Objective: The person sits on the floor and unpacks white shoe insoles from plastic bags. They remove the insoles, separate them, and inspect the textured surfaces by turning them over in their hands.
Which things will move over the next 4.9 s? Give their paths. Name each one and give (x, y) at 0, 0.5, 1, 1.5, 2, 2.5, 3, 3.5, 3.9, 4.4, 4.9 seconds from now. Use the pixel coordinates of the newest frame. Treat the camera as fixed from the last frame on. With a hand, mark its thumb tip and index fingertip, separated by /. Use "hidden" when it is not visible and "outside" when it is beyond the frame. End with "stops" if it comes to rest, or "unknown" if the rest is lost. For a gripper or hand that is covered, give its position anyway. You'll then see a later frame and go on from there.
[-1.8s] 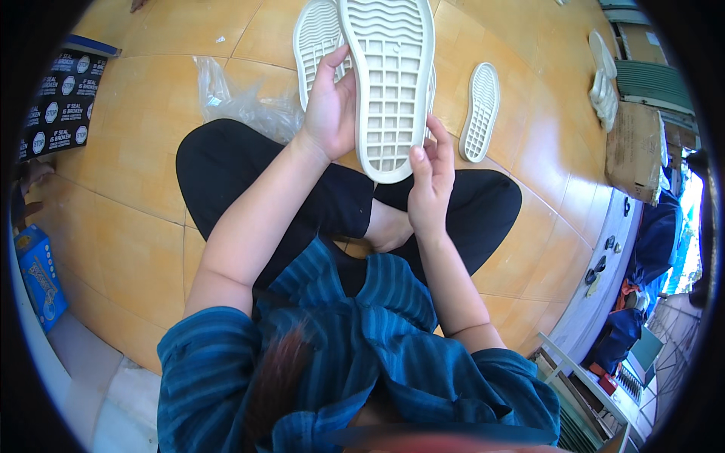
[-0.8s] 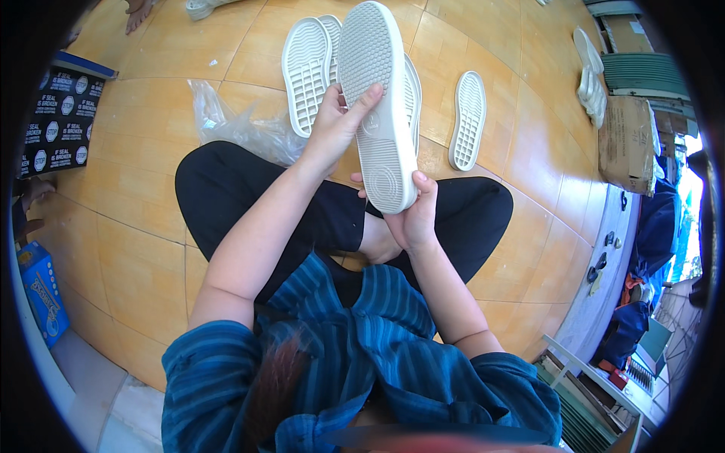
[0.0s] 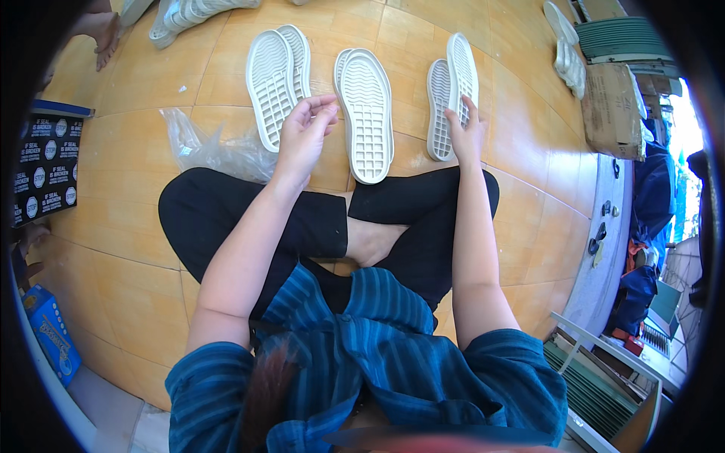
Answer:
white shoe sole: (462, 79) (452, 105) stops
white shoe sole: (368, 116) (368, 116) (370, 101) (389, 115) (326, 135) (300, 138) (321, 134) (327, 138) (324, 141) (329, 144) (329, 144)
white shoe sole: (341, 74) (341, 74) (341, 74) (383, 117) (327, 127) (325, 127) (329, 126) (335, 131) (335, 134) stops
left hand: (334, 105)/(335, 99) (332, 107)/(335, 101) (334, 105)/(336, 101) (368, 117)/(345, 112) (330, 93)/(341, 86) (330, 92)/(330, 78) (297, 94)/(344, 96) (306, 91)/(326, 94) (313, 88)/(306, 99) (326, 92)/(301, 97) (333, 95)/(302, 98)
right hand: (445, 116)/(461, 100) (359, 156)/(388, 121) (366, 152)/(379, 124) (405, 152)/(408, 131) (377, 169)/(373, 133) (380, 142)/(362, 124) (394, 141)/(364, 129) stops

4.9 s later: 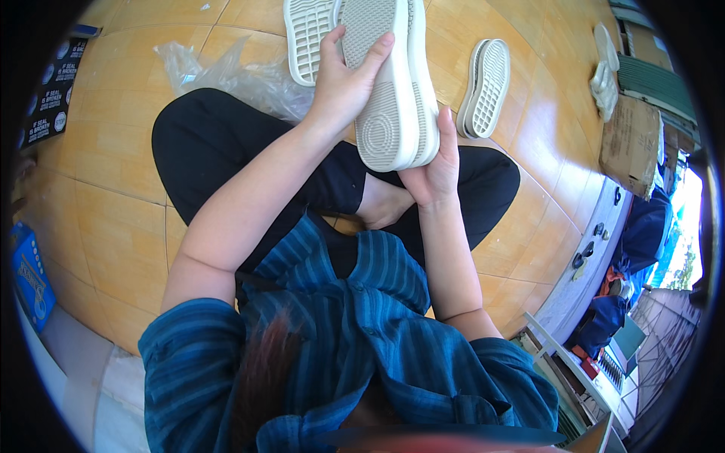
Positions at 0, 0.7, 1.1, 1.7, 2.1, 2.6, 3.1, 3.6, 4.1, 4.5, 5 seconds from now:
white shoe sole: (424, 88) (489, 89) (493, 71) (397, 73) (298, 79) hidden outside outside outside outside outside
white shoe sole: (381, 85) (375, 58) (402, 68) (384, 57) stops
left hand: (392, 39)/(346, 36) (369, 46)/(343, 14) (392, 88)/(380, 57) (396, 59)/(410, 84) (279, 52)/(326, 72) unknown
right hand: (447, 108)/(412, 88) (529, 133)/(489, 88) (523, 137)/(490, 94) (426, 160)/(437, 124) (492, 206)/(499, 205) (486, 204)/(503, 209) (481, 217)/(500, 221) (515, 46)/(520, 44) unknown

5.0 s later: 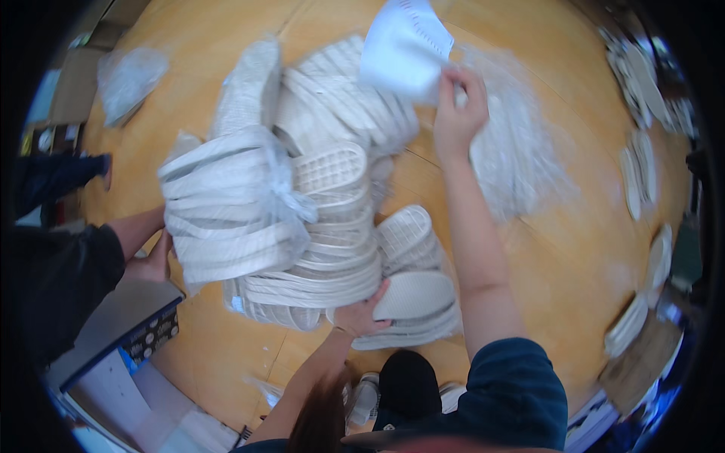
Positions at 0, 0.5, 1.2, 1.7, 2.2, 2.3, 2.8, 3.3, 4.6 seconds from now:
white shoe sole: (410, 297) (402, 267) (380, 387) (379, 430) (367, 425) (369, 423) (374, 422) (372, 420) (372, 413)
white sheet of paper: (406, 51) (504, 358) (487, 378) (469, 390) (471, 384) (471, 384) (471, 383) (473, 379) hidden
left hand: (389, 320)/(388, 279) (377, 287)/(378, 257) (384, 402)/(375, 373) (375, 436)/(387, 423) (361, 431)/(375, 415) (363, 429)/(377, 413) (368, 426)/(383, 412) (366, 423)/(382, 411) (370, 417)/(374, 404)
right hand: (448, 91)/(453, 85) (500, 373)/(508, 368) (494, 382)/(500, 382) (473, 391)/(477, 392) (474, 391)/(478, 391) (474, 390)/(478, 391) (472, 393)/(475, 393) (475, 393)/(477, 393) (441, 436)/(445, 434)

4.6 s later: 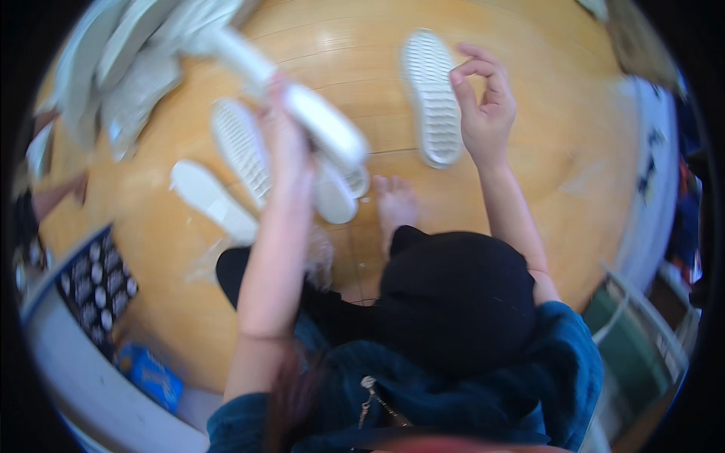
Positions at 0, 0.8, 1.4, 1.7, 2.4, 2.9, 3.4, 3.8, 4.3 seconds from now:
white shoe sole: (292, 100) outside (522, 39) (69, 83) (84, 378) (139, 229) (455, 102) (423, 204) (413, 277)
white sheet of paper: hidden (585, 284) (585, 284) (599, 211) (531, 126) (508, 132) stops
left hand: (271, 79)/(289, 86) outside (591, 64)/(563, 66) unknown
right hand: (469, 78)/(469, 73) (551, 232)/(565, 246) (567, 267)/(571, 281) (570, 201)/(575, 201) (502, 93)/(498, 67) (485, 123)/(492, 98) (552, 150)/(549, 137) (485, 188)/(478, 181) (497, 180)/(502, 139)

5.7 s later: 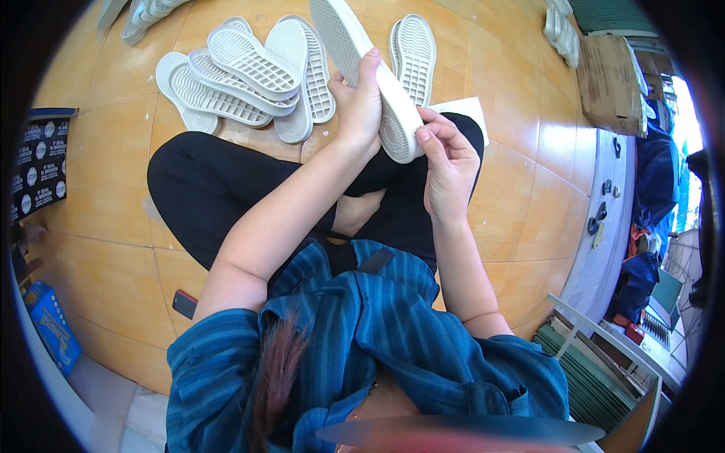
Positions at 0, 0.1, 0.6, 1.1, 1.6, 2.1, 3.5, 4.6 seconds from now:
white shoe sole: (416, 59) (416, 59) (416, 59) (416, 59) (416, 59) (416, 59) (342, 113) (316, 138)
white shoe sole: (395, 48) (395, 48) (395, 48) (395, 48) (395, 48) (395, 48) (348, 116) (384, 99)
white shoe sole: (372, 77) (368, 77) (375, 80) (416, 94) (543, 245) (506, 251) stops
left hand: (374, 53)/(355, 70) (374, 53)/(352, 69) (382, 55)/(355, 66) (413, 74)/(385, 81) (136, 179)/(140, 173) (203, 225)/(207, 221) (345, 78)/(325, 61) (332, 63)/(340, 66)
right hand: (418, 134)/(419, 128) (416, 134)/(423, 121) (406, 140)/(409, 117) (446, 141)/(418, 115) (512, 228)/(517, 233) (576, 131)/(586, 123) (375, 139)/(362, 111) (392, 113)/(368, 104)

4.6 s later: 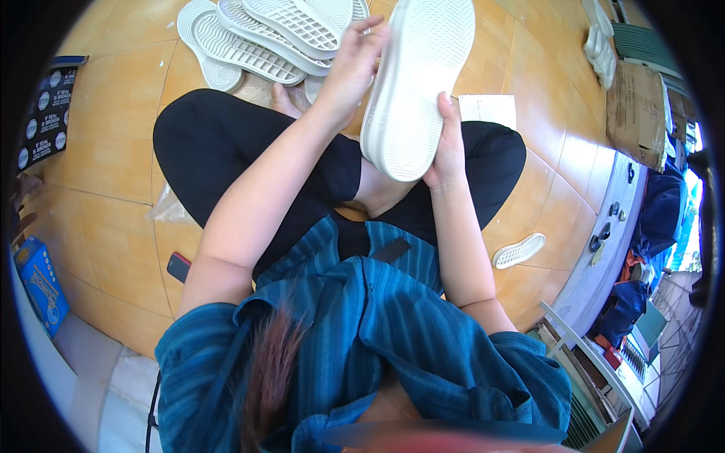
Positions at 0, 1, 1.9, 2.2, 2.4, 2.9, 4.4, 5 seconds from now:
white shoe sole: (375, 108) (398, 113) (404, 105) (395, 104) (352, 123) (323, 117) (363, 59) (366, 63)
white shoe sole: (421, 79) (435, 90) (434, 85) (425, 84) (411, 68) (390, 53) (478, 81) (469, 75)
white sheet of paper: (488, 110) (488, 110) (488, 110) (488, 110) (488, 110) (452, 110) hidden hidden
left hand: (392, 30)/(392, 36) (386, 45)/(431, 68) (374, 35)/(417, 64) (369, 38)/(414, 58) (361, 25)/(409, 37) (323, 14)/(389, 19) (298, 5)/outside (296, 3)/outside
right hand: (442, 96)/(414, 81) (472, 88)/(436, 79) (461, 92)/(430, 71) (486, 77)/(464, 60) (473, 71)/(485, 73) (448, 91)/(467, 94) (512, 118)/(479, 82) (498, 116)/(464, 84)

